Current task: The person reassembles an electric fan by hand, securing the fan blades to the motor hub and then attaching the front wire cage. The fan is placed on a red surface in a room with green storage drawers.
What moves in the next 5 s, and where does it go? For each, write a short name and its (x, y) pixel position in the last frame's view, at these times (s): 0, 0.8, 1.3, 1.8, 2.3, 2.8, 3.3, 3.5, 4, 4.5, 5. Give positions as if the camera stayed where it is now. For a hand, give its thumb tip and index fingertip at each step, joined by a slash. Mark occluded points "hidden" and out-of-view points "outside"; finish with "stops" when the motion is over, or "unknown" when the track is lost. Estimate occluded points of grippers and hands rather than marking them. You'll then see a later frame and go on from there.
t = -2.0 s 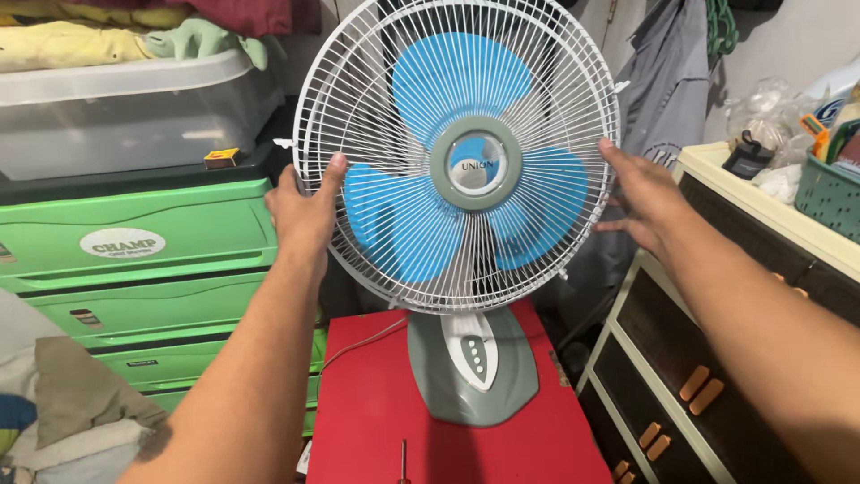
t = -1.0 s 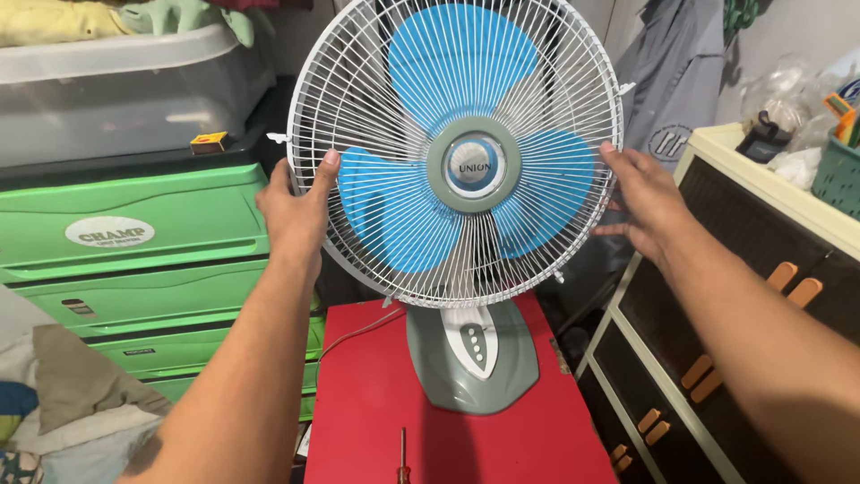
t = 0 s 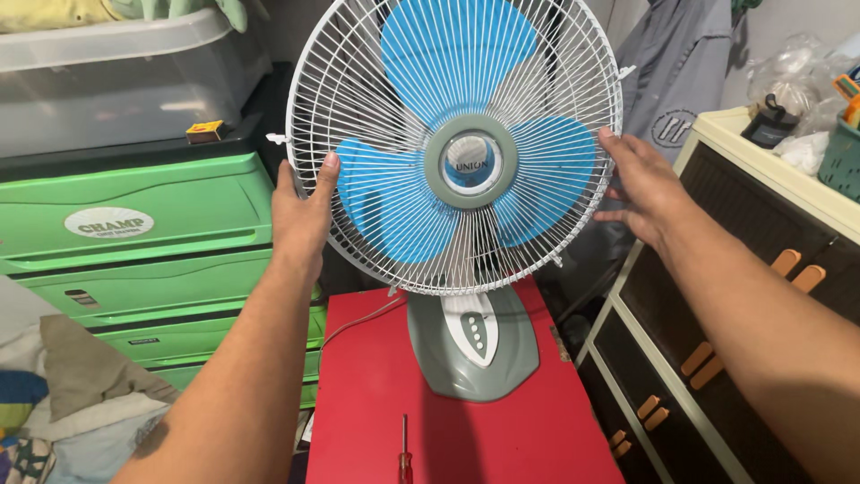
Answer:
white wire front fan cage: (460, 144) (459, 149) (463, 162) (463, 164) (460, 165) (459, 160) stops
left hand: (335, 158)/(317, 158) (349, 177)/(313, 169) (354, 211)/(295, 191) (350, 213)/(306, 190) (376, 218)/(277, 188) (373, 196)/(300, 178) (376, 197)/(294, 176) (376, 198)/(300, 175) (373, 195)/(300, 168) (373, 192)/(296, 167) (303, 171)/(305, 178)
right hand: (601, 132)/(599, 139) (601, 145)/(612, 147) (605, 183)/(621, 166) (614, 157)/(631, 133) (596, 154)/(628, 124) (591, 127)/(622, 109) (600, 128)/(622, 110) (599, 116)/(623, 101) (595, 121)/(626, 85) (597, 119)/(607, 86) (577, 144)/(627, 78)

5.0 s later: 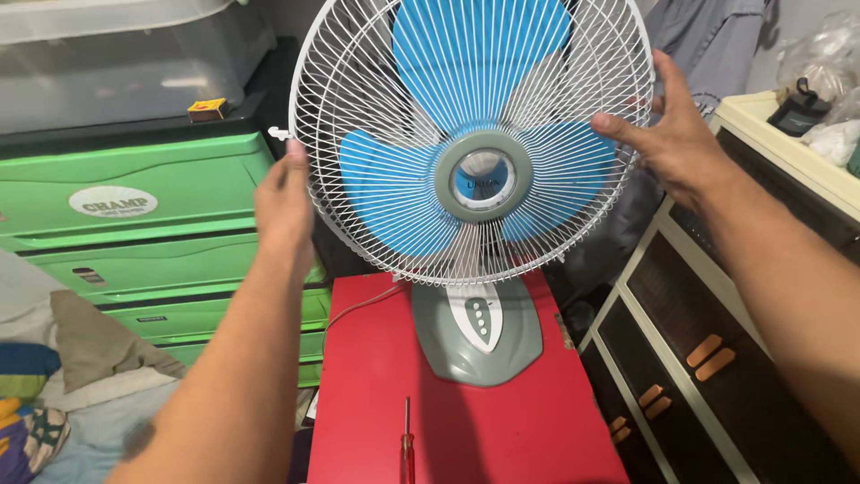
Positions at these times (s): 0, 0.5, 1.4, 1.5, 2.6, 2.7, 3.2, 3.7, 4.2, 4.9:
left hand: (306, 146)/(309, 152) (262, 133)/(275, 139) (270, 142)/(275, 135) (280, 151)/(283, 139) (359, 155)/(307, 150) (359, 156)/(298, 148) (363, 158)/(280, 140) (384, 185)/(273, 125) stops
right hand: (596, 123)/(653, 50) (596, 120)/(657, 48) (593, 117)/(649, 44) (591, 118)/(642, 44) (590, 114)/(638, 46) (592, 112)/(642, 52) (651, 184)/(614, 233) (604, 219)/(544, 255) (597, 209)/(545, 239) (592, 213)/(557, 222)

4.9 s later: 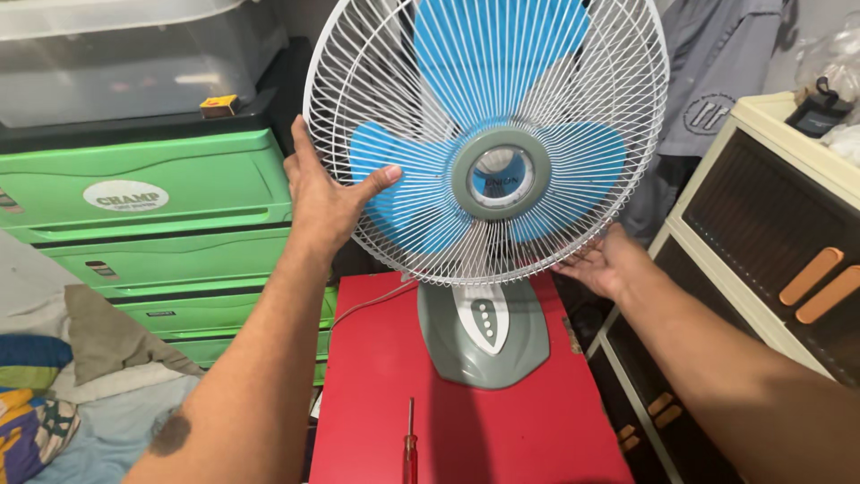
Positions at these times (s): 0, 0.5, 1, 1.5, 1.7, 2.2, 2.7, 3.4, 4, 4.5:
white wire front fan cage: (490, 129) (492, 132) (479, 135) (467, 135) (457, 141) (468, 134) (476, 130) (488, 144) (497, 223) (499, 242)
electric desk fan with blue blades: (488, 184) (488, 184) (488, 184) (488, 184) (488, 184) (488, 184) (488, 184) (475, 196) (492, 266) (499, 282)
left hand: (401, 180)/(295, 117) (332, 154)/(281, 147) (383, 271)/(390, 261) (395, 278)/(402, 266) (403, 276)/(411, 264) (390, 267)/(401, 258) (306, 207)/(321, 201) (348, 130)/(318, 121) (360, 260)/(331, 210) (343, 288)/(309, 236)
right hand: (608, 219)/(571, 226) (622, 203)/(578, 214) (636, 117)/(658, 96) (626, 120)/(642, 106) (623, 124)/(638, 107) (628, 123)/(647, 105) (646, 101)/(694, 75) (625, 114)/(661, 53) (640, 249)/(697, 164) (639, 274)/(696, 192)

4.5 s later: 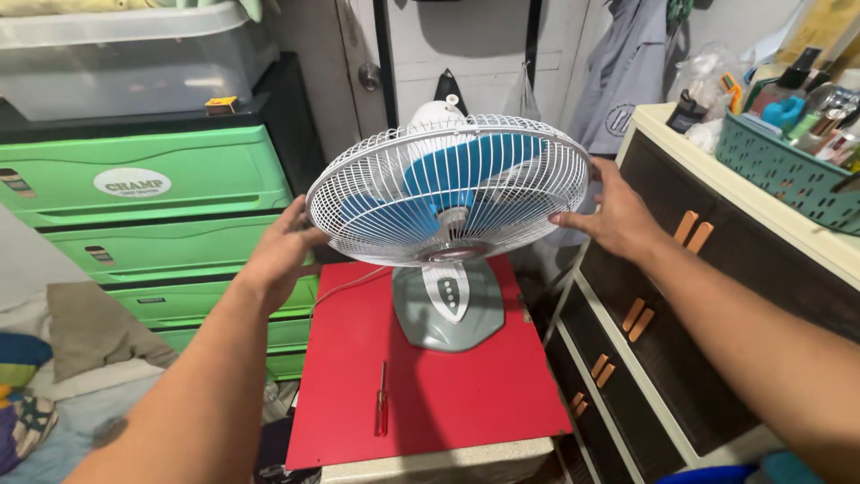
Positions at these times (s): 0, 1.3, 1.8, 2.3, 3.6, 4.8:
white wire front fan cage: (450, 199) (452, 194) (448, 172) (439, 135) (434, 118) (443, 156)
electric desk fan with blue blades: (449, 222) (443, 216) (440, 198) (433, 166) (432, 154) (442, 182)
left hand: (331, 231)/(302, 200) (352, 225)/(318, 203) (341, 183)/(302, 179) (330, 115)/(313, 146) (322, 86)/(300, 139) (328, 168)/(303, 171)
right hand: (554, 221)/(590, 162) (559, 208)/(592, 167) (564, 166)/(588, 138) (554, 94)/(577, 95) (532, 55)/(565, 69) (560, 141)/(583, 117)

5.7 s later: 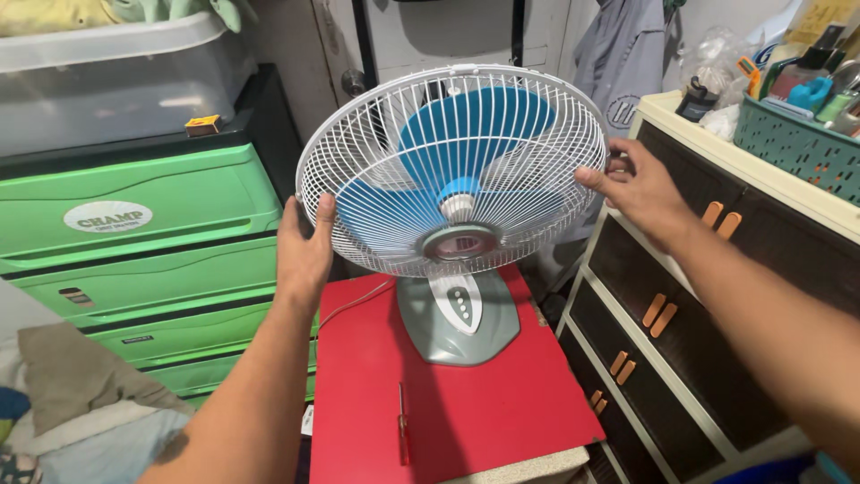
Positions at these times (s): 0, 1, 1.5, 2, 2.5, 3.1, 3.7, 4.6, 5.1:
white wire front fan cage: (453, 181) (424, 181) (435, 181) (442, 184) (446, 183) (484, 177) (501, 170) (486, 173) (456, 188)
electric desk fan with blue blades: (454, 210) (442, 207) (445, 207) (449, 211) (450, 210) (472, 205) (477, 198) (471, 201) (459, 215)
left hand: (330, 197)/(294, 198) (283, 254)/(281, 264) (263, 210)/(249, 208) (271, 146)/(293, 159) (273, 157)/(297, 167) (335, 230)/(342, 238) (432, 265)/(387, 253) (411, 277)/(355, 260) (324, 216)/(322, 195)
right hand: (582, 175)/(603, 146) (516, 253)/(575, 219) (535, 270)/(591, 227) (541, 255)/(596, 218) (547, 240)/(600, 200) (581, 178)/(592, 132) (579, 138)/(576, 99) (600, 124)/(584, 80) (594, 193)/(613, 140)

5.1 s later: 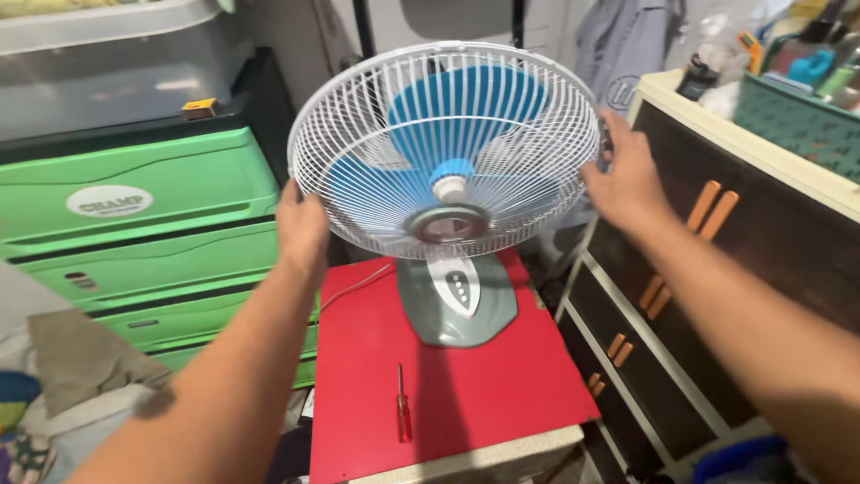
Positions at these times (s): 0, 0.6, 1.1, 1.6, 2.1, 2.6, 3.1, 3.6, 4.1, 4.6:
left hand: (313, 186)/(312, 167) (282, 189)/(267, 189) (291, 219)/(336, 217) (421, 291)/(394, 227) (288, 281)/(332, 299) (344, 274)/(394, 263) (282, 297)/(280, 312) (322, 314)/(270, 248) (321, 311)/(257, 259) (325, 306)/(260, 260)
right hand: (584, 166)/(604, 111) (590, 148)/(599, 164) (405, 166)/(414, 109) (419, 275)/(377, 277) (372, 223)/(375, 191) (484, 249)/(515, 204) (497, 238)/(521, 239) (452, 288)/(475, 202) (455, 314)/(475, 231) (428, 312)/(442, 228)

